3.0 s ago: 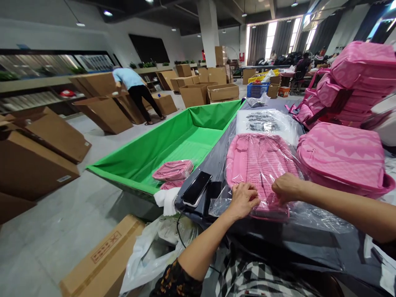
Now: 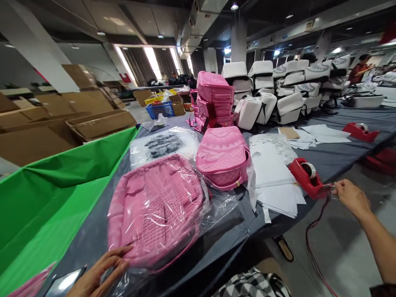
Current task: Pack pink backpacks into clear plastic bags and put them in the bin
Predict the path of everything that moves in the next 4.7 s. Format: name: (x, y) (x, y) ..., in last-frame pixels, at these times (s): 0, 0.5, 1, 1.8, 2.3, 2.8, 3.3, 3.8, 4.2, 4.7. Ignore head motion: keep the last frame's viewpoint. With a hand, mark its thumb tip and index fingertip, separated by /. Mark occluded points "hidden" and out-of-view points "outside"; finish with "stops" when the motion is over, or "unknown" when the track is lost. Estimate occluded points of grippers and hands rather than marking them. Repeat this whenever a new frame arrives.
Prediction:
pink backpack in clear plastic bag: (158, 210) (184, 196) (194, 185) (193, 187) (189, 184) (136, 209) (41, 253) stops
pink shark-pattern backpack: (223, 156) (223, 156) (223, 156) (223, 156) (223, 156) (223, 156) (222, 160) (183, 223) (175, 211) (173, 209)
strip of clear tape: (330, 187) (243, 203) (141, 234) hidden hidden hidden hidden hidden hidden hidden
left hand: (125, 268)/(127, 268) (127, 261)/(128, 265) (134, 256)/(129, 265) (115, 230)/(110, 236) (102, 246)/(100, 227) unknown
right hand: (333, 182)/(334, 188) (238, 205)/(245, 214) (148, 241)/(149, 230) unknown

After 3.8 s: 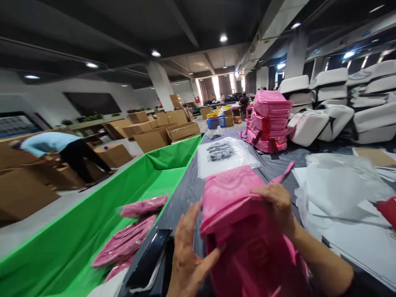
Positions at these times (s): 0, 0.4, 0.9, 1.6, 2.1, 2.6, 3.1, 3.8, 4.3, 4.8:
pink shark-pattern backpack: (244, 227) (232, 213) (229, 211) (220, 196) stops
white tissue paper sheet: (328, 190) (328, 190) (294, 181) (317, 199) (320, 211) (305, 203) (323, 214) (340, 218) (342, 231) (339, 232)
left hand: (219, 239)/(197, 212) (225, 244)/(221, 232) (263, 238)/(264, 218) (327, 210)/(316, 189) (332, 200)/(327, 191) (338, 206)/(340, 192) (336, 198)/(330, 187) (331, 191)/(329, 193) (330, 198)/(330, 199) (330, 195)/(327, 195)
right hand: (257, 196)/(252, 193) (264, 277)/(265, 260) (296, 186)/(291, 178) (353, 215)/(347, 216) (365, 220)/(351, 212) unknown

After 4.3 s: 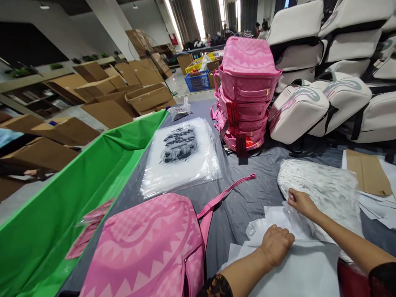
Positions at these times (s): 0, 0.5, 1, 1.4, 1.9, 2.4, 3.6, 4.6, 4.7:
pink shark-pattern backpack: (148, 247) (148, 247) (148, 247) (148, 247) (148, 247) (148, 247) (148, 247) outside outside
clear bag of small white packets: (322, 194) (319, 196) (331, 190) (327, 194) (326, 199) (322, 194) (323, 201) stops
white tissue paper sheet: (291, 266) (290, 261) (271, 225) (252, 227) (249, 214) (266, 227) stops
left hand: (288, 243)/(287, 243) (288, 240)/(286, 236) (284, 191)/(282, 181) (282, 209)/(273, 202) (284, 223)/(283, 225) (322, 229)/(318, 230) outside/(160, 280) outside outside
right hand: (291, 198)/(289, 200) (292, 207)/(287, 203) (343, 180)/(344, 177) (334, 187)/(332, 184) (326, 196)/(324, 193) (313, 202)/(306, 198) (282, 296)/(279, 289) outside (255, 286)/(255, 274)

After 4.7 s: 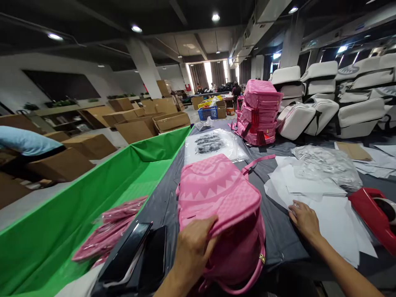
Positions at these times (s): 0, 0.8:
white tissue paper sheet: (288, 190) (256, 248)
left hand: (215, 234)/(218, 219) (266, 242)/(264, 246)
right hand: (292, 210)/(289, 208) (294, 261)/(287, 219)

